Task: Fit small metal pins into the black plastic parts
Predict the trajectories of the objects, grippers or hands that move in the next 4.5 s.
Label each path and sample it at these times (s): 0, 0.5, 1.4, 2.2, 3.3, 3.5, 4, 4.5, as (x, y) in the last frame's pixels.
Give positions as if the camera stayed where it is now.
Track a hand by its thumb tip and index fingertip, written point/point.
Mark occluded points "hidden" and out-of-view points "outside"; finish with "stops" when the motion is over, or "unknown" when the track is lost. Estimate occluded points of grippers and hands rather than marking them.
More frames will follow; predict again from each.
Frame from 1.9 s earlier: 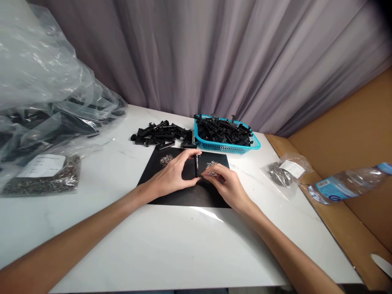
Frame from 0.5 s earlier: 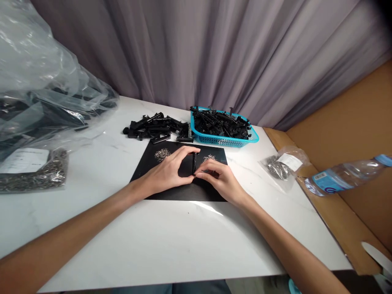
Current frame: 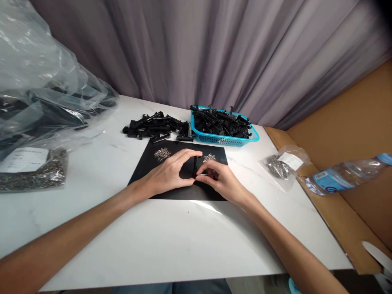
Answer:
small thin metal tool: hidden hidden (203, 174) (199, 173) hidden hidden hidden (209, 168)
left hand: (192, 176)/(202, 156) (193, 179)/(202, 158) (195, 178)/(196, 158) (194, 179)/(193, 159) (198, 177)/(195, 158) stops
right hand: (196, 177)/(197, 177) (197, 178)/(197, 180) (208, 162)/(206, 172) (205, 166)/(203, 172) (210, 169)/(205, 166) (211, 163)/(206, 163) (209, 163)/(205, 157) (207, 164)/(203, 165)

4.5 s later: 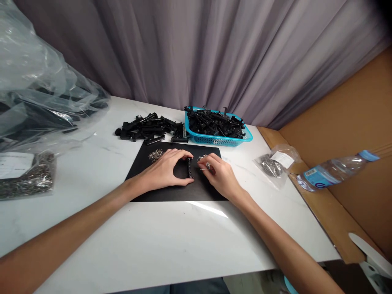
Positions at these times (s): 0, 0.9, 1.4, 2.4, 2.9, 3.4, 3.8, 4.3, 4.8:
black plastic part: (190, 167) (190, 170) (193, 175) stops
left hand: (192, 181)/(192, 160) (193, 183)/(194, 162) (195, 189)/(197, 166) (196, 191)/(197, 167) stops

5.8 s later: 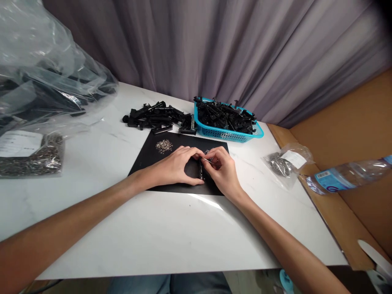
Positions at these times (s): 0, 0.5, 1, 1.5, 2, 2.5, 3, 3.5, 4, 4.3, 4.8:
black plastic part: (201, 169) (200, 169) (201, 169) (201, 169) (202, 169) (201, 167) (202, 167) (202, 168) (198, 166) (200, 163) (230, 122)
small thin metal tool: (211, 163) (212, 163) (213, 162) (212, 163) (213, 168) (215, 153) (211, 154) (210, 156) (233, 158) hidden hidden
left hand: (203, 184)/(205, 159) (203, 183)/(204, 160) (203, 183)/(205, 161) (203, 182)/(206, 161) (202, 181)/(205, 160) (203, 182)/(206, 158) (203, 182)/(205, 158) (203, 183)/(205, 159) (200, 181)/(203, 159) (199, 174)/(203, 153) (179, 139)/(178, 132)
right hand: (205, 160)/(205, 161) (206, 160)/(205, 164) (208, 160)/(205, 161) (209, 162)/(206, 163) (208, 165)/(201, 163) (220, 148)/(211, 155) (218, 148)/(213, 154) (217, 150)/(210, 155) (238, 141)/(231, 157) (202, 160)/(202, 162) (224, 120)/(223, 121)

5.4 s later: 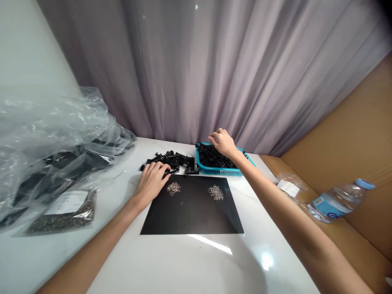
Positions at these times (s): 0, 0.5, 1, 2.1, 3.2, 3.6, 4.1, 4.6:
black plastic part: (171, 171) (172, 172) (174, 173) (192, 180) (205, 195) (206, 195) (206, 197) (206, 200)
small thin metal tool: hidden (204, 202) hidden (205, 214) hidden hidden (216, 214) (216, 218)
left hand: (169, 173)/(170, 171) (170, 174)/(172, 174) (172, 175)/(174, 174) (194, 177)/(195, 178) (210, 211)/(208, 185) (209, 208)/(209, 186) (208, 210)/(211, 187) (208, 210)/(212, 190)
right hand: (210, 137)/(211, 138) (194, 204)/(195, 192) (196, 178)/(194, 174) (201, 200)/(198, 203) (214, 198)/(212, 198) (212, 204)/(209, 195) (213, 205)/(207, 201) (211, 211)/(202, 204)

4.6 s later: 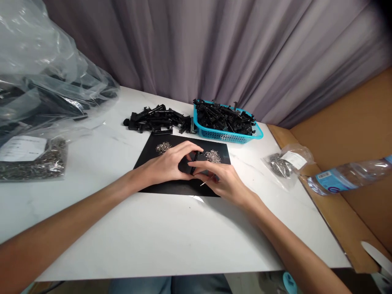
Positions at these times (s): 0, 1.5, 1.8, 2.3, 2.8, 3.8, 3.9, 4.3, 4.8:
black plastic part: (194, 163) (194, 162) (193, 161) (193, 162) (186, 143) (192, 158) stops
small thin metal tool: (203, 183) (211, 167) (200, 169) (200, 170) (206, 155) (206, 159) stops
left hand: (195, 174)/(203, 153) (199, 179)/(197, 155) (198, 177)/(197, 155) (195, 175)/(196, 154) (197, 154)/(189, 140) (199, 173)/(197, 151) stops
right hand: (199, 175)/(189, 167) (216, 151)/(208, 168) (203, 160)/(203, 169) (201, 162)/(196, 173) (207, 158)/(205, 149) (203, 163)/(199, 161) (201, 164)/(199, 162) (202, 163)/(206, 166) (201, 167)/(204, 167)

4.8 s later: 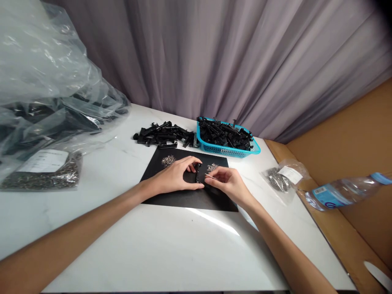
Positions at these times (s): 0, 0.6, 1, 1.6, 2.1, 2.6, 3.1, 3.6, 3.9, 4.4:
black plastic part: (198, 173) (198, 173) (198, 177) (202, 180) stops
small thin metal tool: (210, 176) (213, 174) (215, 173) hidden hidden hidden hidden (222, 167) (218, 172) (206, 171)
left hand: (203, 188)/(202, 167) (202, 189)/(202, 167) (203, 192)/(203, 168) (208, 197)/(204, 172) (209, 197)/(204, 172) (208, 196)/(204, 171) (207, 196)/(203, 175) (206, 195)/(202, 171) (207, 196)/(202, 173) (206, 197)/(202, 175)
right hand: (205, 180)/(208, 180) (209, 175)/(211, 177) (208, 174)/(208, 175) (206, 170)/(205, 170) (204, 171)/(204, 171) (206, 170)/(205, 170) (206, 177)/(201, 179) (227, 160)/(216, 165) (225, 159)/(215, 173) (211, 168)/(206, 171)

